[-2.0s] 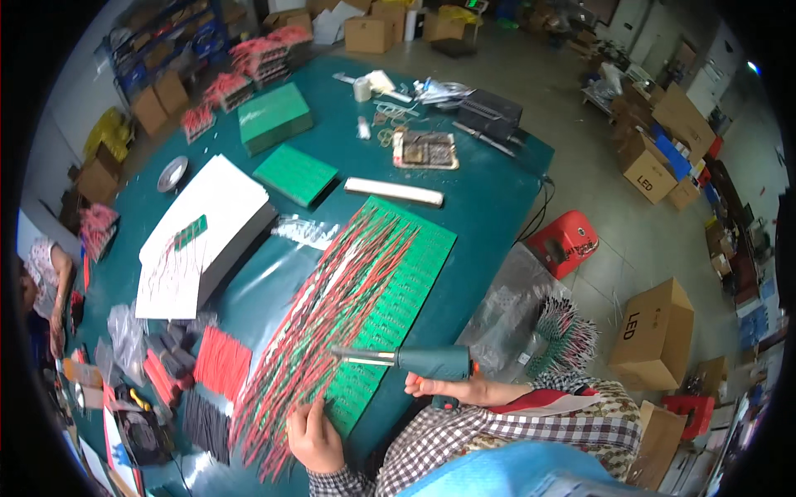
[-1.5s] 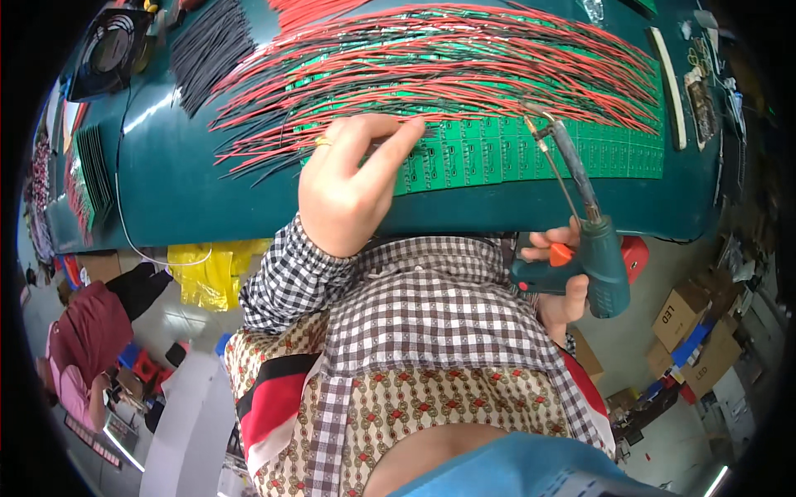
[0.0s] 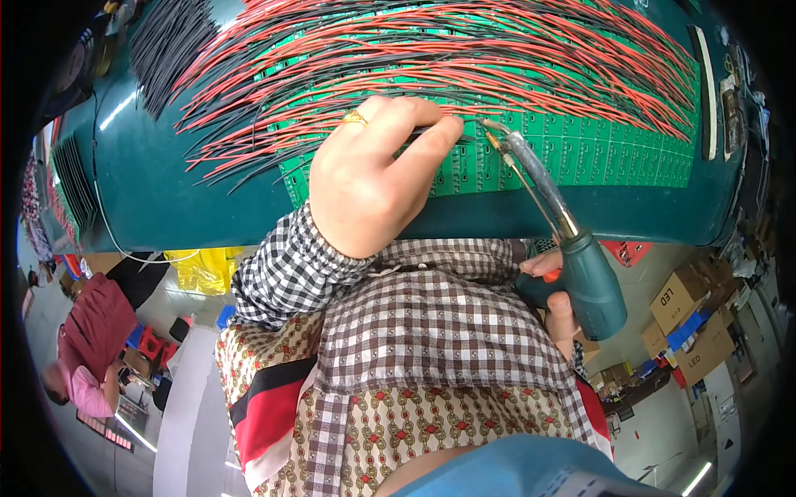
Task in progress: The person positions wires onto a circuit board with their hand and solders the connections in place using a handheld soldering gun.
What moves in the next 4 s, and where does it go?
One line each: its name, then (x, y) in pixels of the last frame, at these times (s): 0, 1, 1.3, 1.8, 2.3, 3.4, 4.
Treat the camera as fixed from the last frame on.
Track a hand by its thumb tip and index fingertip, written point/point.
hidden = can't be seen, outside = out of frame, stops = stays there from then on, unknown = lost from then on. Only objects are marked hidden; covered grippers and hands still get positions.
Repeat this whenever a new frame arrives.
teal soldering gun: (585, 263) (635, 246) (646, 241) (626, 266) (602, 271) (601, 269) (614, 271)
small bunch of black wires: (342, 137) (376, 116) (362, 125) (334, 145) (343, 137) (336, 141) (335, 138)
left hand: (423, 146)/(454, 122) (477, 141)/(466, 130) (447, 142)/(453, 121) (426, 142)/(461, 124) (434, 140)/(469, 121) (431, 140)/(469, 119) (434, 145)/(476, 117)
right hand: (540, 303)/(537, 266) (693, 209)/(681, 172) (680, 251)/(656, 190) (616, 306)/(598, 228) (575, 313)/(555, 255) (570, 306)/(559, 242) (591, 306)/(581, 231)

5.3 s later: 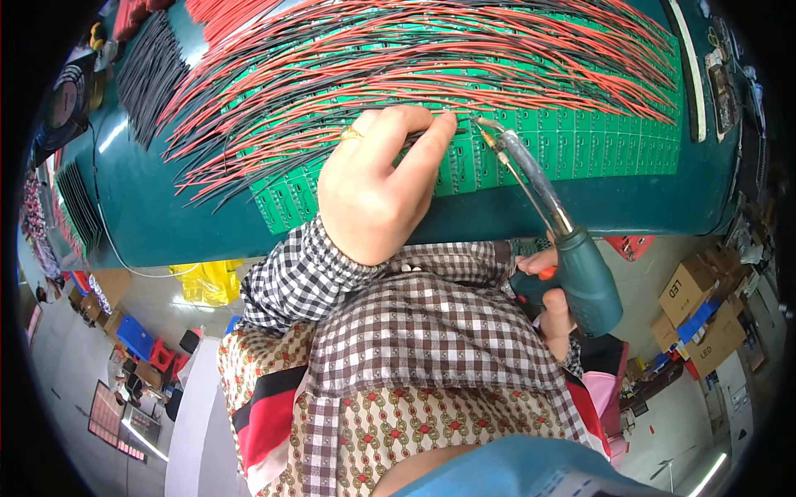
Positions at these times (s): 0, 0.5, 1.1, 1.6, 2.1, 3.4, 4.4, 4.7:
teal soldering gun: (581, 258) (574, 261) (593, 268) (606, 270) (592, 270) (597, 263) (602, 261) (604, 260)
small bunch of black wires: (330, 149) (330, 148) (322, 152) (342, 149) (340, 152) (338, 148) (355, 140) (358, 141)
left hand: (417, 151)/(449, 119) (417, 151)/(445, 119) (410, 151)/(440, 122) (427, 150)/(463, 114) (429, 150)/(462, 119) (430, 147)/(459, 116) (451, 140)/(483, 108) (457, 140)/(488, 110)
right hand: (548, 299)/(537, 249) (531, 297)/(537, 248) (558, 306)/(557, 232) (582, 307)/(573, 233) (550, 310)/(550, 259) (568, 299)/(561, 234) (570, 300)/(556, 253) (574, 299)/(558, 254)

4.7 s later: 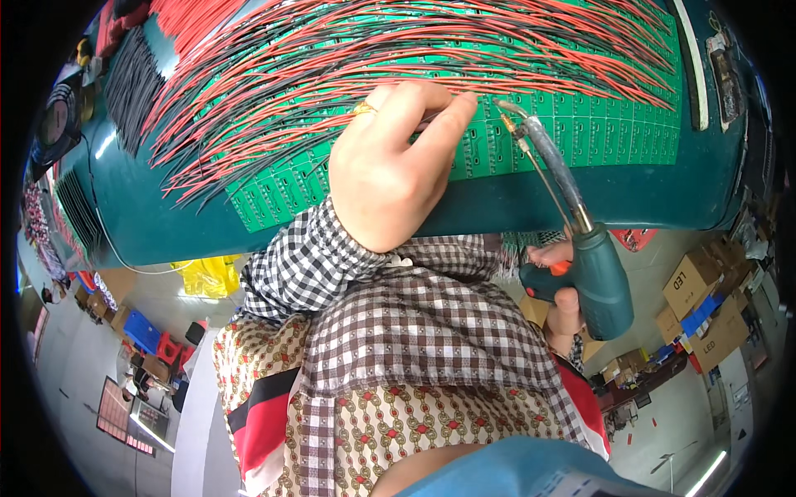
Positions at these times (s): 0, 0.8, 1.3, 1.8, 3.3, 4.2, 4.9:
teal soldering gun: (597, 257) (598, 252) (605, 258) (611, 258) (673, 244) (672, 253) (638, 267)
small bunch of black wires: hidden hidden hidden hidden hidden (427, 120) (376, 134)
left hand: (437, 133)/(467, 100) (452, 130)/(482, 99) (450, 131)/(480, 99) (447, 130)/(477, 100) (154, 78)/(149, 78) (383, 28)/outside (463, 130)/(502, 111)
right hand: (562, 299)/(550, 249) (565, 289)/(553, 237) (571, 300)/(556, 244) (581, 299)/(578, 218) (656, 250)/(662, 204) (665, 288)/(653, 214) (619, 304)/(605, 229)

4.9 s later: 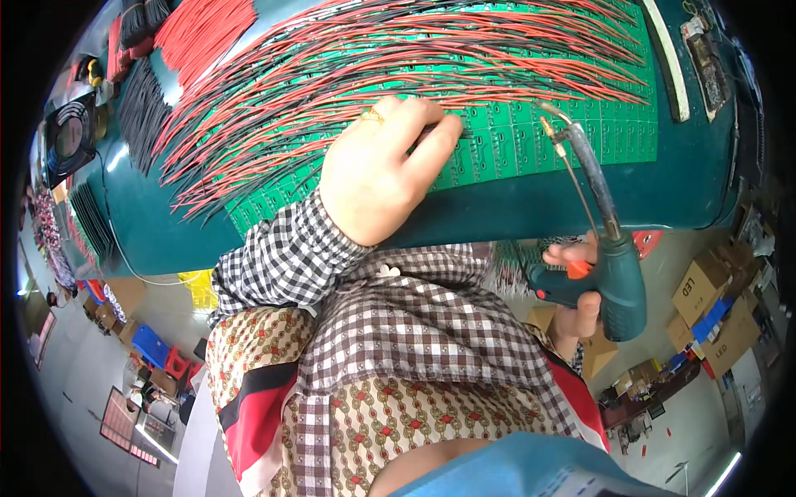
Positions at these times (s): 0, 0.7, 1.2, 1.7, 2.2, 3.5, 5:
teal soldering gun: (618, 265) (583, 255) (579, 252) (595, 255) (609, 257) (588, 249) (605, 255)
small bunch of black wires: (342, 152) (344, 146) (345, 145) (343, 145) (357, 143) (358, 143) (373, 136)
left hand: (423, 143)/(454, 120) (428, 142)/(456, 120) (429, 154)/(453, 121) (431, 151)/(453, 120) (445, 144)/(468, 107) (446, 148)/(466, 116) (459, 139)/(486, 115)
right hand: (596, 303)/(582, 230) (551, 291)/(546, 230) (539, 290)/(546, 239) (558, 294)/(563, 223) (583, 291)/(569, 230) (556, 287)/(552, 235) (576, 292)/(568, 232)

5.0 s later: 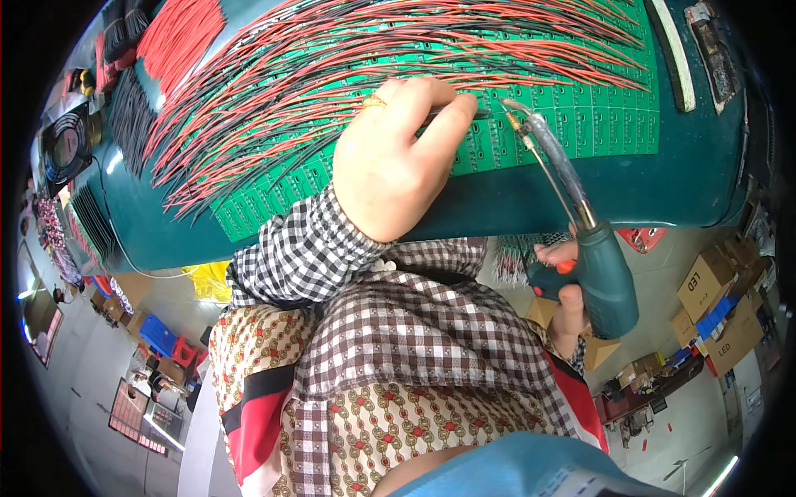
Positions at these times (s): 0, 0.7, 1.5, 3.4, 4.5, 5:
teal soldering gun: (602, 255) (600, 253) (626, 261) (597, 252) (606, 266) (604, 265)
small bunch of black wires: (348, 130) (346, 134) (364, 127) (352, 130) (335, 136) (316, 145)
left hand: (442, 130)/(468, 103) (438, 131)/(467, 102) (461, 120)/(493, 92) (444, 132)/(475, 97) (427, 134)/(457, 99) (414, 144)/(444, 106)
right hand: (568, 295)/(564, 228) (556, 289)/(563, 217) (600, 291)/(594, 224) (562, 286)/(563, 218) (574, 305)/(574, 231) (572, 302)/(572, 226)

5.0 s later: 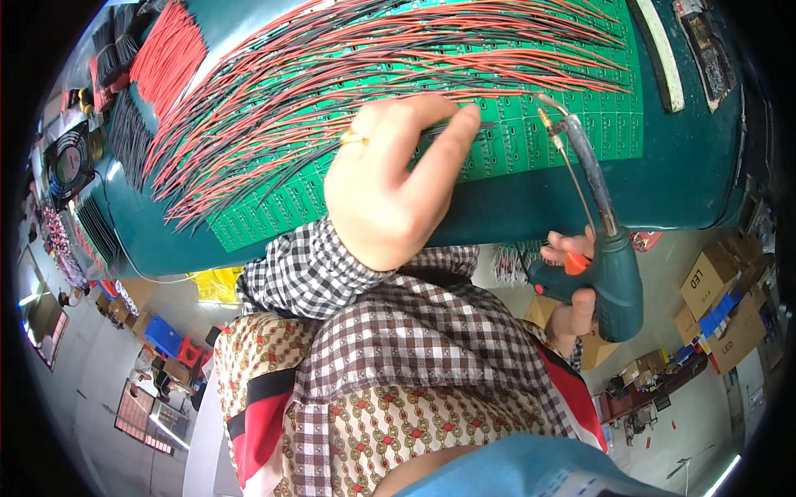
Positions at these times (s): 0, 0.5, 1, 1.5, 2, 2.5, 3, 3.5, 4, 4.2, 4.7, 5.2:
teal soldering gun: (616, 261) (615, 261) (613, 249) (609, 245) (620, 251) (636, 254) (624, 252) (613, 245) (621, 250) (621, 251) (623, 260) (615, 260)
small bunch of black wires: (342, 144) (355, 138) (369, 127) (372, 126) (375, 126) (393, 123) (388, 121) (386, 121) (383, 122) (383, 122) (370, 129) (367, 132)
left hand: (437, 144)/(469, 109) (450, 137)/(474, 106) (460, 129)/(488, 98) (464, 128)/(493, 97) (464, 129)/(496, 98) (490, 130)/(516, 91) (482, 128)/(511, 96) unknown
right hand: (587, 296)/(584, 224) (586, 297)/(580, 227) (583, 288)/(571, 230) (579, 279)/(572, 225) (593, 287)/(588, 216) (611, 288)/(599, 224) (588, 286)/(585, 241) (576, 274)/(577, 236) (595, 285)/(578, 229) (595, 284)/(577, 229) (598, 290)/(591, 221) (587, 298)/(575, 234)

